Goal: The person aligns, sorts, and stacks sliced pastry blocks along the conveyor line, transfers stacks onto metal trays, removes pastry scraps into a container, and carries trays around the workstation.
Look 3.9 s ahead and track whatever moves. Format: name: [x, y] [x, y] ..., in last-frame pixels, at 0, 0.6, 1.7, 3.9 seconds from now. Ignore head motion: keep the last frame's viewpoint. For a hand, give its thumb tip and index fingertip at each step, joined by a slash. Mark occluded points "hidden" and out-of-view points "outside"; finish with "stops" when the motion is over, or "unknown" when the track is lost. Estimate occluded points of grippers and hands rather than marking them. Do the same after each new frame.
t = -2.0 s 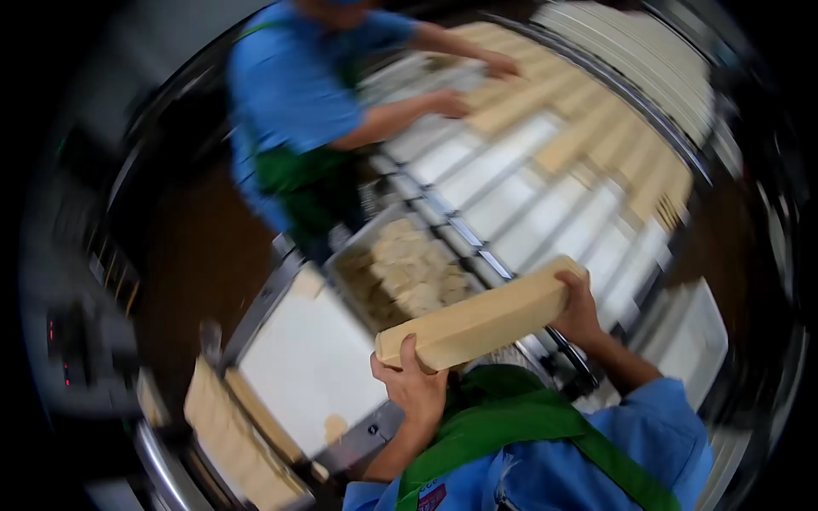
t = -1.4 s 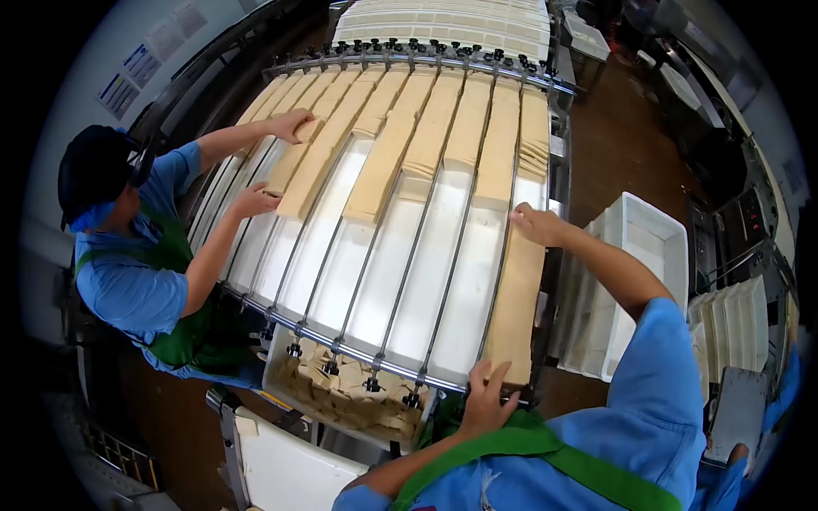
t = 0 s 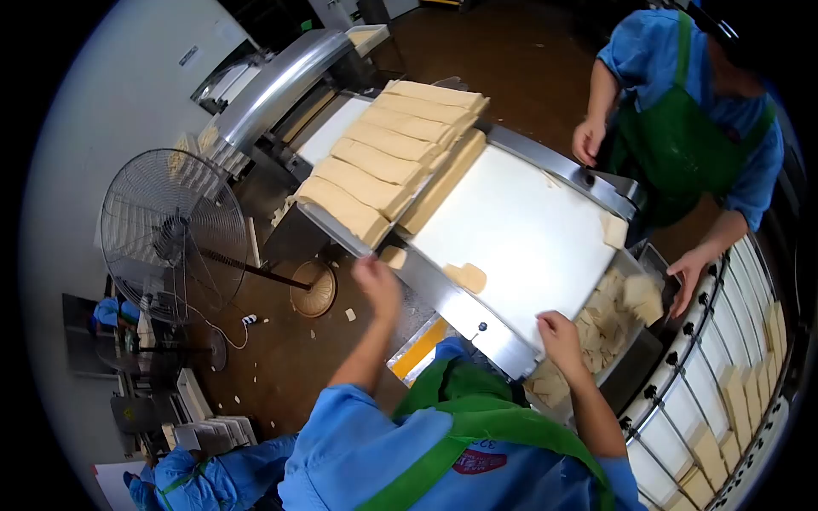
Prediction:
metal tray: [390, 166] [386, 160] [506, 231] [506, 231]
sliced pastry stack: [341, 211] [341, 211] [341, 211] [612, 415]
left hand: [378, 264]/[369, 255] [304, 202]/[311, 207] [379, 256]/[371, 234] [589, 377]/[605, 358]
right hand: [541, 321]/[539, 317] [386, 232]/[386, 246] [527, 342]/[533, 349] [617, 453]/[645, 461]

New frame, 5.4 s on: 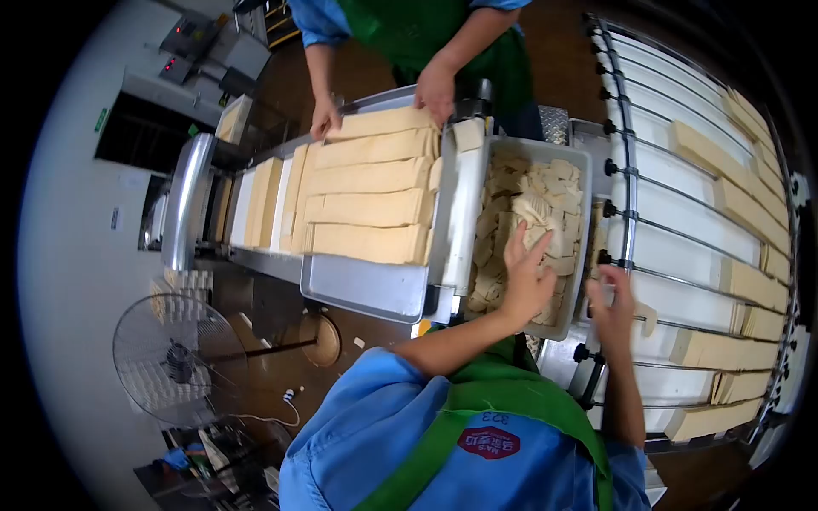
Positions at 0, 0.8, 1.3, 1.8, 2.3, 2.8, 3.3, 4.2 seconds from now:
sliced pastry stack: [368, 243] [373, 245] [358, 273] [398, 292] [625, 281] [707, 228] [730, 238] [753, 243]
left hand: [540, 265]/[549, 236] [311, 236]/[308, 226] [319, 281]/[315, 246] [344, 284]/[309, 272] [563, 293]/[562, 249] [669, 229]/[682, 190] [702, 240]/[715, 228] [706, 224]/[719, 210]
right hand: [592, 289]/[602, 270] [406, 257]/[414, 214] [387, 291]/[397, 250] [447, 303]/[470, 274] [669, 319]/[698, 304] [748, 226]/[754, 231] [764, 241]/[766, 252] [774, 281]/[780, 277]

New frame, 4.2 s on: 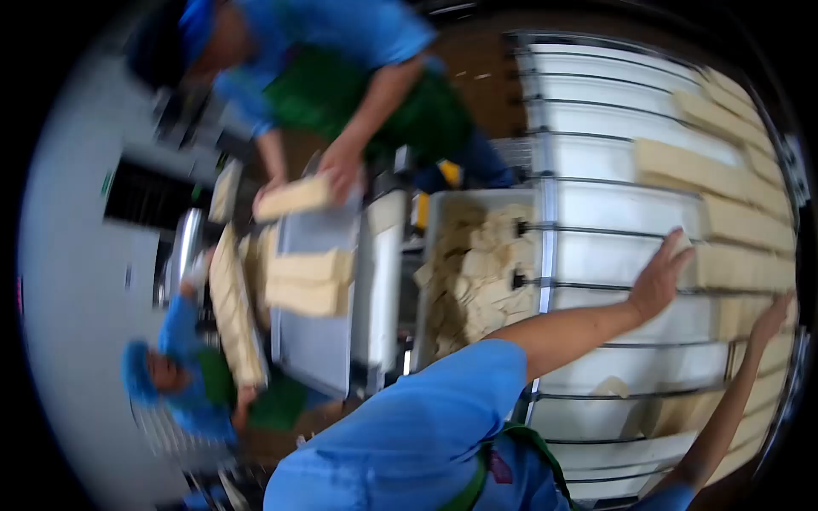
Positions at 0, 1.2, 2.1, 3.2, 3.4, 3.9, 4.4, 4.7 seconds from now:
sliced pastry stack: [744, 268] [751, 298] [751, 298] [751, 298] [751, 298] hidden hidden hidden
sliced pastry stack: [307, 298] [322, 299] [300, 338] [629, 334] [685, 342] [677, 341] stops
left hand: [668, 268]/[687, 247] [277, 291]/[266, 280] [280, 331]/[245, 323] [541, 342]/[569, 302] [587, 332]/[616, 312] [441, 348]/[441, 318] [281, 379]/[275, 378] [259, 372]/[270, 371]
right hand: [777, 300]/[785, 291] [319, 326]/[322, 281] [291, 361]/[321, 345] [678, 316]/[704, 304] [668, 352]/[696, 355] [548, 367]/[555, 360] [324, 348]/[330, 338] [279, 345]/[286, 342]

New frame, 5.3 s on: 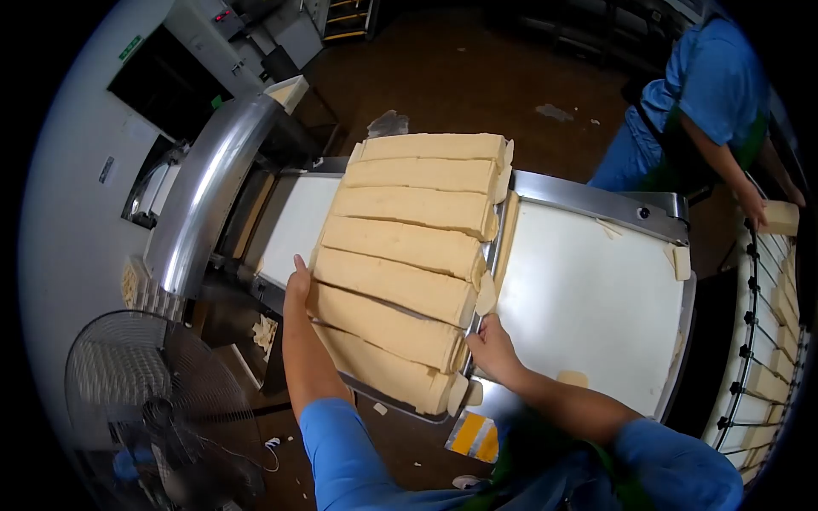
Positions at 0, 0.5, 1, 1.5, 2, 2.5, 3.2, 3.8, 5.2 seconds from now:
metal tray: [406, 268] [405, 255] [496, 261] [595, 294] [580, 294] stops
sliced pastry stack: [383, 374] [383, 374] [383, 374] [383, 374] [383, 374] [558, 397] [577, 407] [577, 407] [733, 470]
left hand: [294, 255]/[308, 274] [313, 247]/[317, 267] [352, 287]/[354, 302] [516, 275]/[504, 295] [492, 365]/[472, 349] [513, 413]/[514, 356] [509, 416]/[518, 362] [520, 416]/[517, 386] [709, 489]/[730, 464]
right hand: [468, 335]/[477, 335] [473, 326]/[479, 316] [608, 339]/[604, 311] [671, 353]/[676, 329] [657, 409]/[667, 393] [665, 404]/[674, 381] [634, 424]/[657, 396] [624, 439]/[645, 405] [746, 459]/[749, 453]

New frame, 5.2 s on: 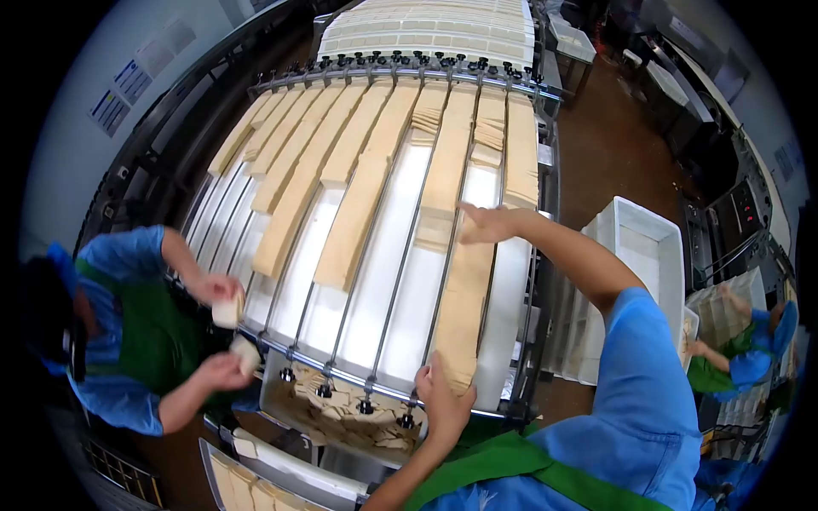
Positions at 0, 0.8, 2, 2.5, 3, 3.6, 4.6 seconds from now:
sliced pastry stack: [464, 304] [476, 226] [488, 173] stops
sliced pastry stack: outside outside outside outside outside [326, 393] [401, 181]
left hand: [468, 389]/[435, 354] [481, 298]/[467, 264] outside outside outside [338, 449]/[293, 443] [395, 253]/[387, 230]
right hand: [462, 241]/[462, 211] [471, 152]/[481, 148] outside/[302, 503] outside/[281, 503] outside [328, 325]/[341, 270] [404, 123]/[417, 117]

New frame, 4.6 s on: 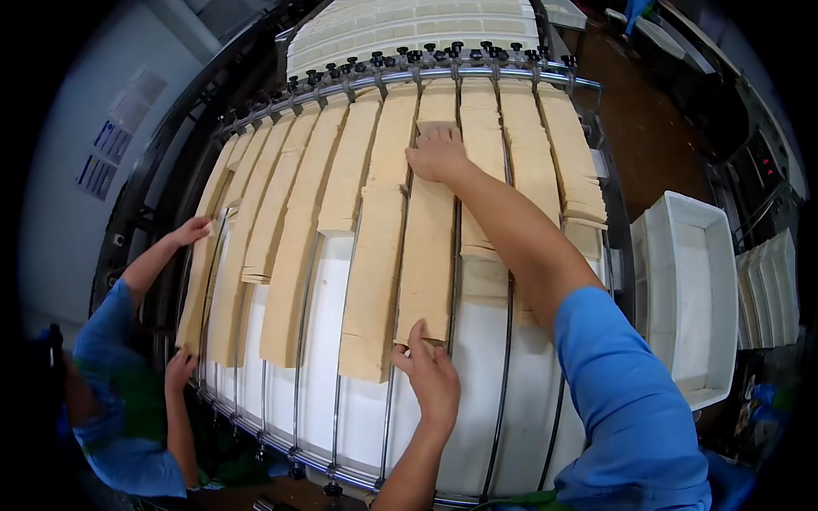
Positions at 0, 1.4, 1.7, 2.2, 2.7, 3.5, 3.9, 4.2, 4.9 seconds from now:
sliced pastry stack: [428, 255] outside outside hidden hidden hidden hidden hidden hidden
sliced pastry stack: outside outside outside outside outside [340, 510] [339, 505] outside outside
left hand: [437, 351]/[419, 322] outside outside outside outside outside outside outside outside
right hand: [410, 149]/[425, 136] outside outside outside outside outside/[312, 494] [343, 508]/[314, 469] outside outside

